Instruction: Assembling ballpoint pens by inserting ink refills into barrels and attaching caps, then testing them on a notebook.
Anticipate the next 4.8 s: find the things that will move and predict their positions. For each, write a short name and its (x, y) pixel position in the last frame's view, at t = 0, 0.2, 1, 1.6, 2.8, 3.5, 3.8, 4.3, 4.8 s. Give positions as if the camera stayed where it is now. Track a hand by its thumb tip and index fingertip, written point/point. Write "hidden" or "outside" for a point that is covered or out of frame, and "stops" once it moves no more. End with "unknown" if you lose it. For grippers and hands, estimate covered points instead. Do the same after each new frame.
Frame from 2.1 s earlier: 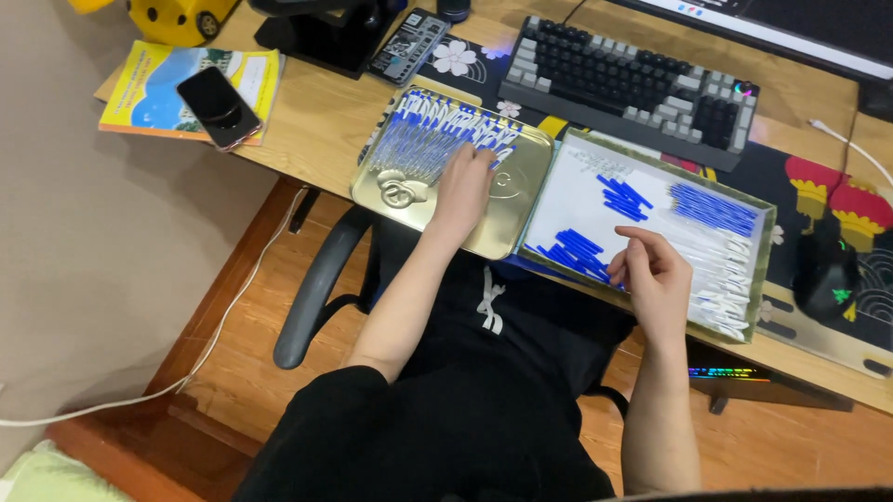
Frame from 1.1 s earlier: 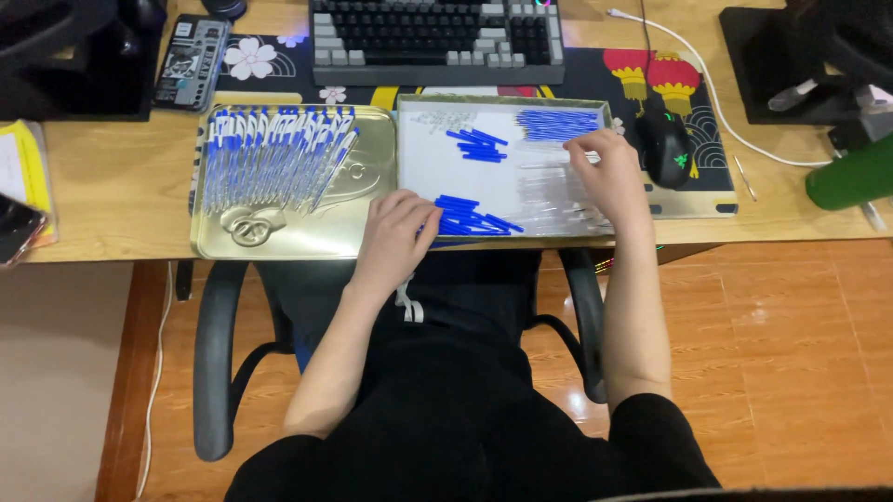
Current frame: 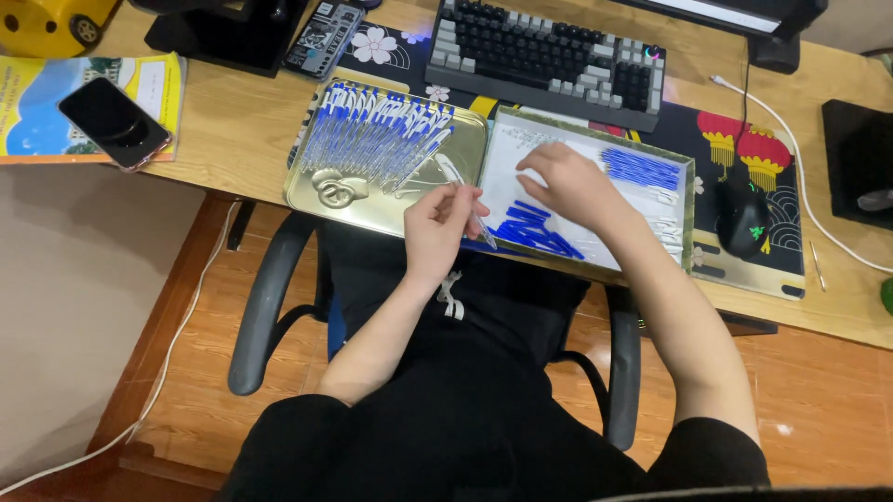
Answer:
clear pen barrel with white clip: (466, 204) (478, 205) (476, 197) (507, 239) (500, 224) (466, 205) (461, 191) (495, 226) (507, 233)
blue ink refill: hidden hidden hidden hidden hidden (628, 171) (642, 158) (661, 206) (596, 218)
left hand: (467, 188)/(480, 195) (479, 195)/(491, 200) (481, 202)/(490, 181) (531, 241)/(533, 227) (515, 230)/(520, 210) (468, 191)/(479, 181) (469, 195)/(477, 177) (511, 228)/(513, 208) (525, 240)/(526, 221)
right hand: (520, 184)/(516, 175) (530, 153)/(532, 145) (530, 129)/(524, 123) (544, 213)/(550, 203) (612, 176)/(610, 161) (647, 177)/(654, 184) (652, 167)/(654, 162) (665, 197)/(672, 186) (584, 222)/(575, 214)

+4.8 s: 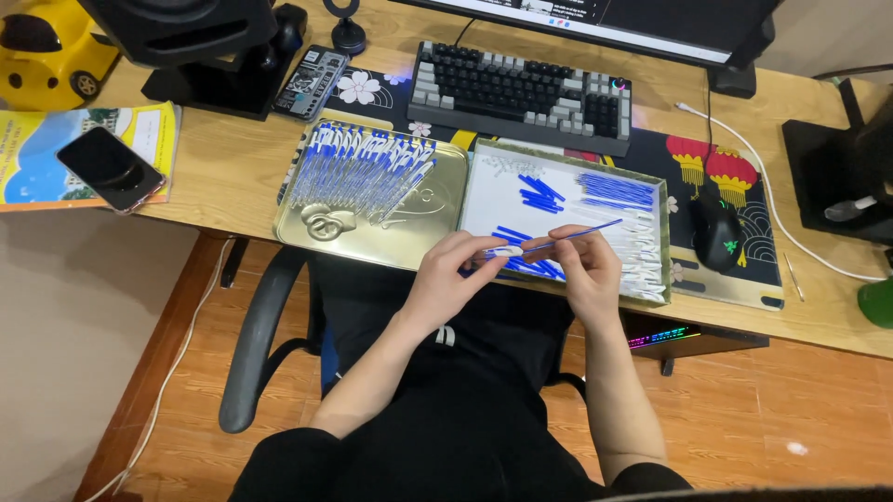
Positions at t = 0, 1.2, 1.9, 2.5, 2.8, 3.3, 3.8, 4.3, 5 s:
clear pen barrel with white clip: (488, 254) (491, 249) (487, 235) (440, 188) (432, 187) (463, 211) (497, 239) stops
blue ink refill: (572, 236) (528, 241) hidden hidden hidden hidden hidden hidden hidden
blue pen plunger: hidden hidden hidden (548, 202) (545, 211) (520, 214) (516, 242) (566, 231) (569, 233)
left hand: (506, 261)/(506, 242) (498, 257)/(503, 241) (485, 245)/(487, 232) (448, 205)/(451, 189) (439, 206)/(448, 189) (465, 225)/(462, 207) (498, 250)/(501, 235) (492, 247)/(501, 230) (489, 248)/(501, 231)
right hand: (561, 241)/(552, 233) (523, 244)/(518, 238) (596, 225)/(593, 222) (562, 210)/(557, 205) (553, 205)/(556, 205) (529, 224)/(530, 215) (504, 245)/(505, 238) (571, 233)/(569, 221) (576, 229)/(576, 227)

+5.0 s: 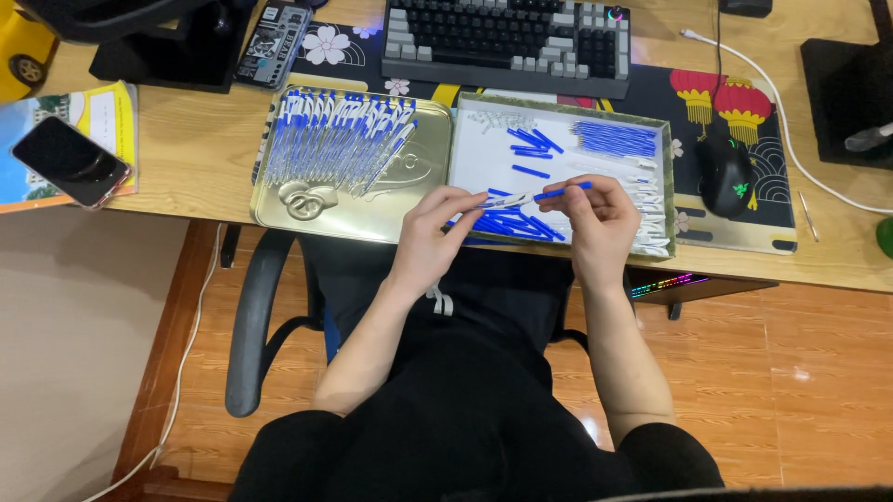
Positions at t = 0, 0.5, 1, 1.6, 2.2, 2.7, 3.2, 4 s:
clear pen barrel with white clip: (487, 206) (486, 208) (500, 207) (506, 218) (494, 197) (490, 195) (532, 216) (498, 198)
blue pen plunger: (562, 191) (555, 191) (543, 198) (535, 193) (527, 187) (517, 183) (521, 186) (528, 189)
left hand: (477, 214)/(487, 195) (476, 212)/(487, 195) (475, 213)/(485, 199) (493, 231)/(518, 213) (468, 209)/(486, 192) (459, 212)/(483, 186) (496, 231)/(525, 213) (472, 212)/(489, 192)
right hand: (571, 186)/(570, 183) (556, 191)/(556, 182) (533, 199)/(537, 184) (530, 200)/(541, 148) (556, 189)/(533, 182) (541, 198)/(523, 173) (550, 194)/(545, 157) (599, 183)/(576, 182)

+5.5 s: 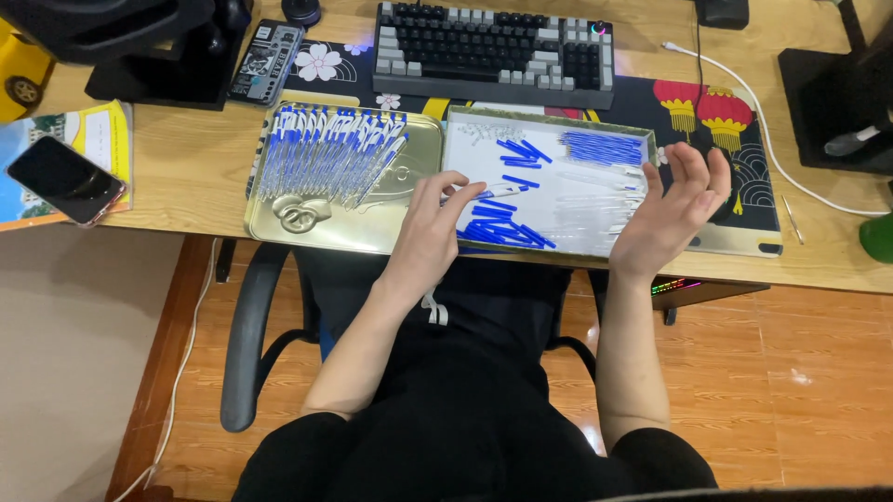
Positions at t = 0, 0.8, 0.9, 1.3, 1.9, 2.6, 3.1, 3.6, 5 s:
clear pen barrel with white clip: (481, 192) (395, 142) (400, 139) hidden hidden hidden hidden hidden hidden
clear pen barrel with white clip: hidden hidden hidden (603, 181) (437, 203) (406, 214) (414, 223) (448, 227) (451, 221)
left hand: (444, 209)/(482, 184) (409, 163)/(402, 160) (412, 163)/(404, 159) (430, 177)/(426, 163) (423, 185)/(454, 189) (384, 185)/(410, 198) (414, 196)/(430, 199) (465, 229)/(470, 202) (457, 220)/(470, 201)
right hand: (710, 196)/(719, 153) (654, 139)/(633, 145) (631, 139)/(620, 145) (597, 175)/(592, 170) (470, 221)/(464, 212) (486, 152)/(476, 149) (481, 127)/(473, 121) (482, 191)/(485, 185) (480, 203)/(481, 197)

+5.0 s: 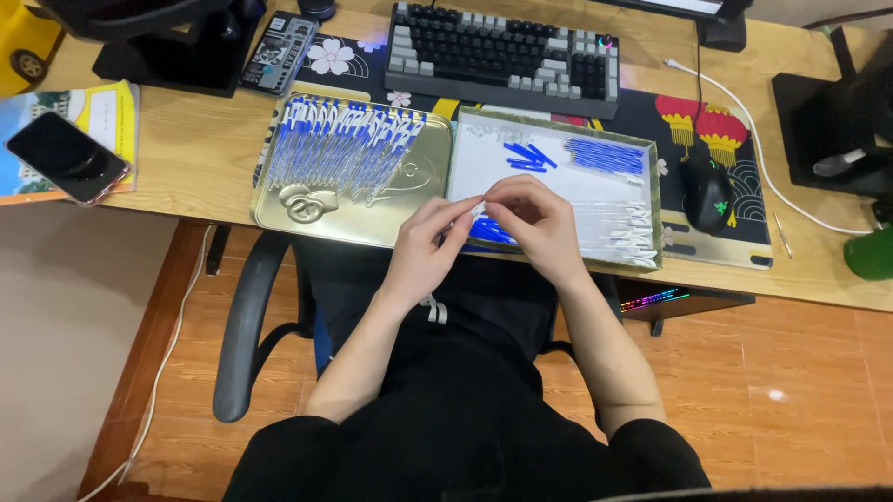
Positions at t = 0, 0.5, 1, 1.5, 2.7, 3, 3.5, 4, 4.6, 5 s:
clear pen barrel with white clip: (463, 218) (451, 216) (395, 185) (393, 179) (435, 216) (452, 217) (474, 220) (461, 217) (454, 211) (456, 212)
blue ink refill: hidden hidden hidden (592, 156) (597, 158) (560, 183) (554, 183) (532, 186) hidden hidden
left hand: (470, 216)/(483, 199) (467, 214)/(474, 191) (378, 167)/(367, 155) (376, 171)/(368, 157) (456, 213)/(459, 196) (475, 219)/(476, 201) (487, 225)/(493, 206) (477, 219)/(480, 197) stops
right hand: (493, 201)/(495, 194) (568, 152)/(562, 147) (561, 163)/(556, 156) (606, 157)/(608, 168) (604, 155)/(597, 147) (574, 172)/(567, 175) (550, 186)/(543, 178) (523, 190)/(515, 190) (499, 190)/(490, 173) (539, 177)/(527, 161)

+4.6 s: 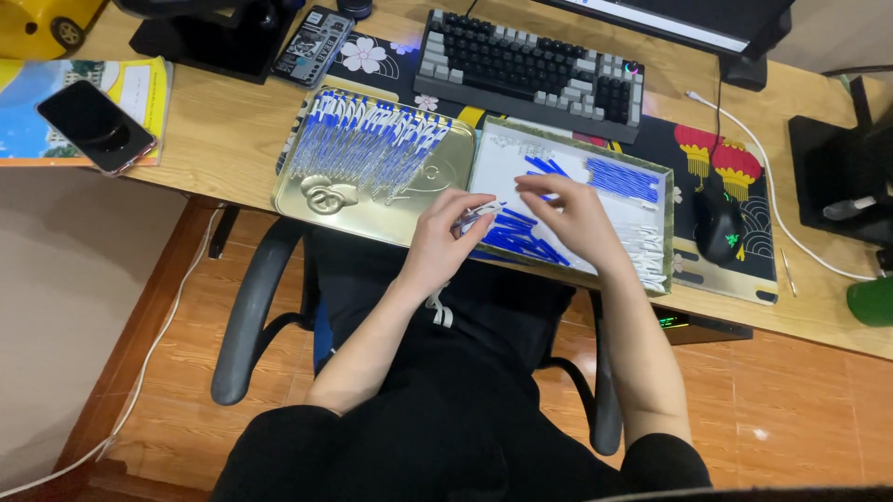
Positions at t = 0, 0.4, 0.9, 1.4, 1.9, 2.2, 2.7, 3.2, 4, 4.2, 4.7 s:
clear pen barrel with white clip: (477, 213) (479, 215) (478, 213) (492, 227) (496, 229) (495, 233) (498, 228) (502, 232) (509, 244) (510, 241) (526, 238)
blue pen plunger: hidden (546, 168) (548, 177) (546, 197) (545, 219) (553, 217) (526, 222) (528, 224) (535, 243) (536, 241) hidden
left hand: (491, 217)/(496, 196) (494, 219)/(501, 198) (493, 219)/(499, 199) (504, 230)/(510, 213) (509, 236)/(515, 219) (510, 235)/(515, 220) (508, 231)/(518, 216) (508, 234)/(520, 219) (514, 245)/(519, 234) (513, 243)/(519, 232) (524, 245)/(529, 237)
right hand: (522, 197)/(515, 181) (558, 191)/(548, 173) (551, 189)/(545, 175) (509, 237)/(503, 230) (537, 221)/(534, 218) (544, 223)/(545, 210) (536, 229)/(530, 208) (537, 232)/(532, 215) (527, 246)/(520, 235) (523, 251)/(520, 231) (520, 239)/(551, 181)

